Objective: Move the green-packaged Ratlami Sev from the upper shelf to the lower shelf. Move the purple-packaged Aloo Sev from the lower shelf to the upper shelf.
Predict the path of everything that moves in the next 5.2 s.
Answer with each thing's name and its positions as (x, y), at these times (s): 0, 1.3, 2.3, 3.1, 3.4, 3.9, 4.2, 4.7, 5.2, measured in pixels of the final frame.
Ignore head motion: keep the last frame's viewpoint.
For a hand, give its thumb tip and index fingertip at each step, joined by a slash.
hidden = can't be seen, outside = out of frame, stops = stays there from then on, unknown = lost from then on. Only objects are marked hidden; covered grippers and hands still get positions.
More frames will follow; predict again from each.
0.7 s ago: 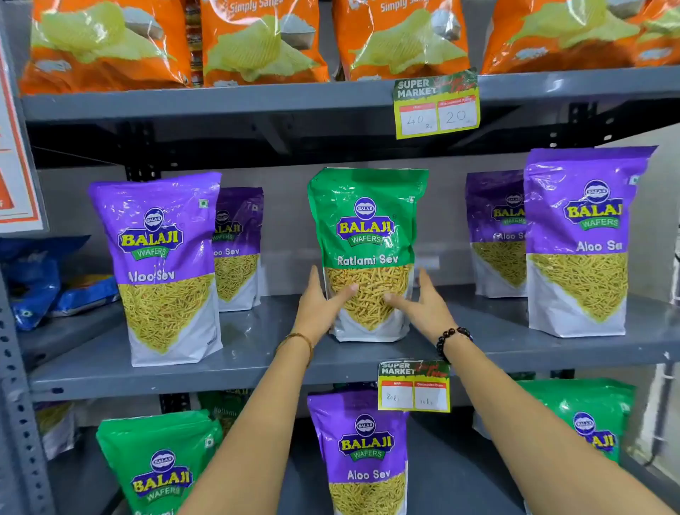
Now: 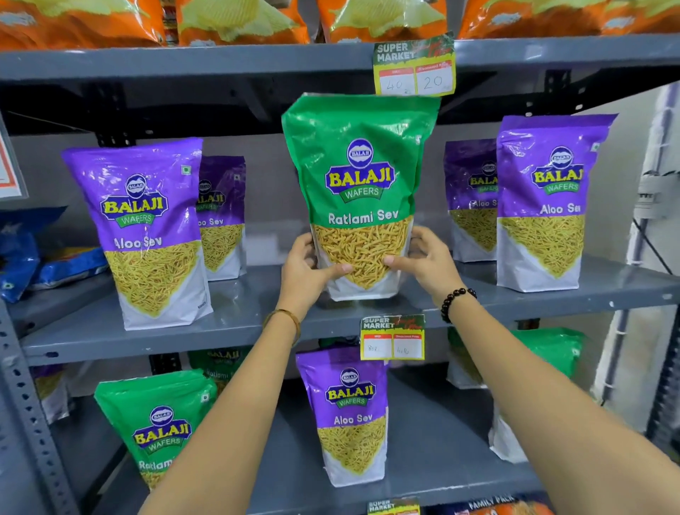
green Ratlami Sev pouch: (361, 196) (455, 409) (445, 398) (442, 405) stops
purple Aloo Sev pouch: (348, 414) (348, 414) (348, 414) (350, 406) (341, 418) (292, 418) (276, 325) (337, 224) (345, 227)
left hand: (351, 270)/(325, 239) (450, 474)/(419, 435) (403, 498)/(378, 468) (344, 458)/(331, 444) (334, 475)/(322, 458) (288, 483)/(271, 457) (265, 399)/(242, 372) (318, 274)/(302, 262) (332, 294)/(319, 274)
right hand: (381, 260)/(394, 233) (476, 467)/(476, 444) (437, 469)/(452, 451) (370, 447)/(379, 423) (362, 464)/(372, 442) (319, 461)/(332, 429) (311, 376)/(325, 337) (365, 268)/(368, 241) (371, 266)/(373, 281)

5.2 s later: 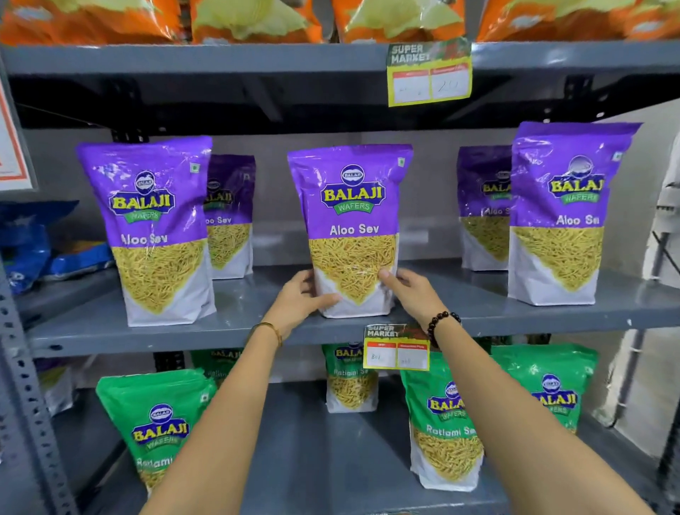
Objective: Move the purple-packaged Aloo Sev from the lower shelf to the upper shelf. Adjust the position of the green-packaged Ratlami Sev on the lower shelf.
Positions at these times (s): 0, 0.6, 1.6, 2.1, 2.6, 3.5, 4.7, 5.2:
green Ratlami Sev pouch: (444, 420) (444, 420) (444, 420) (444, 420) (444, 420) (449, 413) (356, 418) (356, 419)
purple Aloo Sev pouch: (353, 230) (353, 228) (353, 228) (353, 227) (356, 266) stops
left hand: (337, 299)/(324, 277) (342, 306)/(329, 281) (344, 305)/(332, 279) (344, 306)/(332, 280) (349, 334)/(312, 295) (433, 454)/(408, 426) (344, 483)/(329, 464) (343, 485)/(327, 466)
right hand: (377, 271)/(380, 287) (372, 309)/(374, 281) (372, 311)/(378, 283) (372, 311)/(378, 281) (418, 309)/(438, 287) (462, 442)/(483, 425) (379, 479)/(385, 463) (378, 482)/(385, 462)

